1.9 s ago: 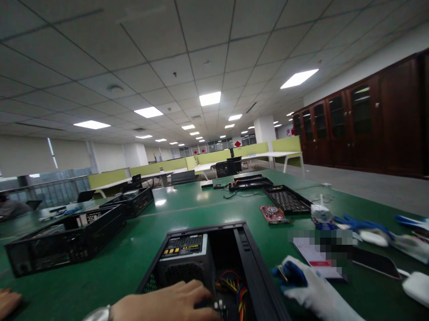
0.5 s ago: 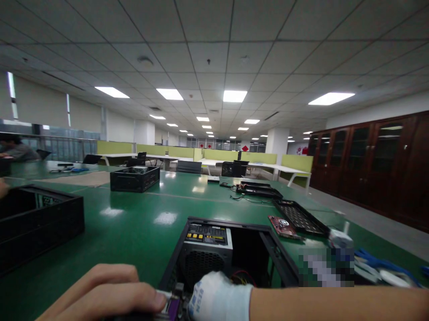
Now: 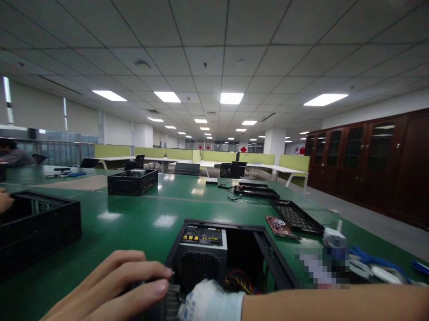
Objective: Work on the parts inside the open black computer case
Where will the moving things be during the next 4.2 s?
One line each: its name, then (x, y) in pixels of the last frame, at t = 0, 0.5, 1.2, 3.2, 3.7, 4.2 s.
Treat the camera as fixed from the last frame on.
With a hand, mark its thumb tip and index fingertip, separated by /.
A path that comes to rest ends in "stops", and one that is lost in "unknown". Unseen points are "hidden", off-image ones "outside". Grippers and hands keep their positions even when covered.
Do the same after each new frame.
open black computer case: (225, 267) (225, 267) (225, 267) hidden hidden (220, 226)
motherboard with round cooling fan: (164, 305) (207, 300) (219, 308) (210, 301) stops
RAM stick: hidden (227, 260) (314, 271) (298, 288) (292, 286) (288, 280)
right hand: outside (227, 269)/(221, 254) (313, 270)/(304, 261) (306, 292)/(291, 277) (300, 291)/(286, 279) (293, 283)/(286, 265)

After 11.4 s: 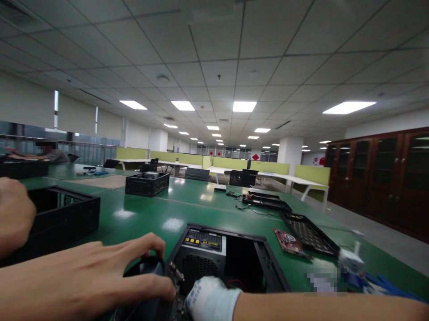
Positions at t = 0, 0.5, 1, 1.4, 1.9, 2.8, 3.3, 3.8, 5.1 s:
open black computer case: (228, 272) (228, 272) (228, 272) (228, 272) (228, 272) (228, 272) hidden hidden (228, 216)
motherboard with round cooling fan: (156, 290) (164, 294) (182, 297) (206, 309) (204, 313) (195, 312) (195, 312) (195, 312) hidden
RAM stick: hidden hidden (205, 268) (306, 268) (307, 307) outside outside outside outside
right hand: (193, 320)/(191, 311) (180, 319)/(181, 315) (205, 281)/(204, 269) (312, 265)/(309, 268) (315, 304)/(311, 293) outside/(301, 306) outside/(297, 307) outside/(294, 304) outside/(292, 312)

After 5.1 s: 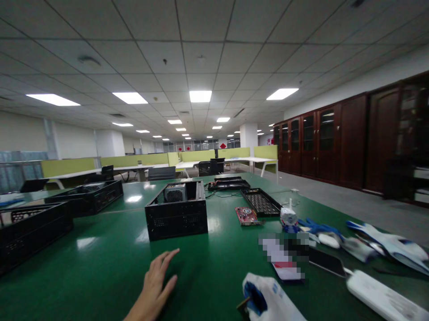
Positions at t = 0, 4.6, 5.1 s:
open black computer case: (178, 210) (173, 227) (167, 249)
RAM stick: (244, 307) hidden (252, 284)
left hand: (168, 268)/(175, 247) (174, 224)/(171, 218) unknown

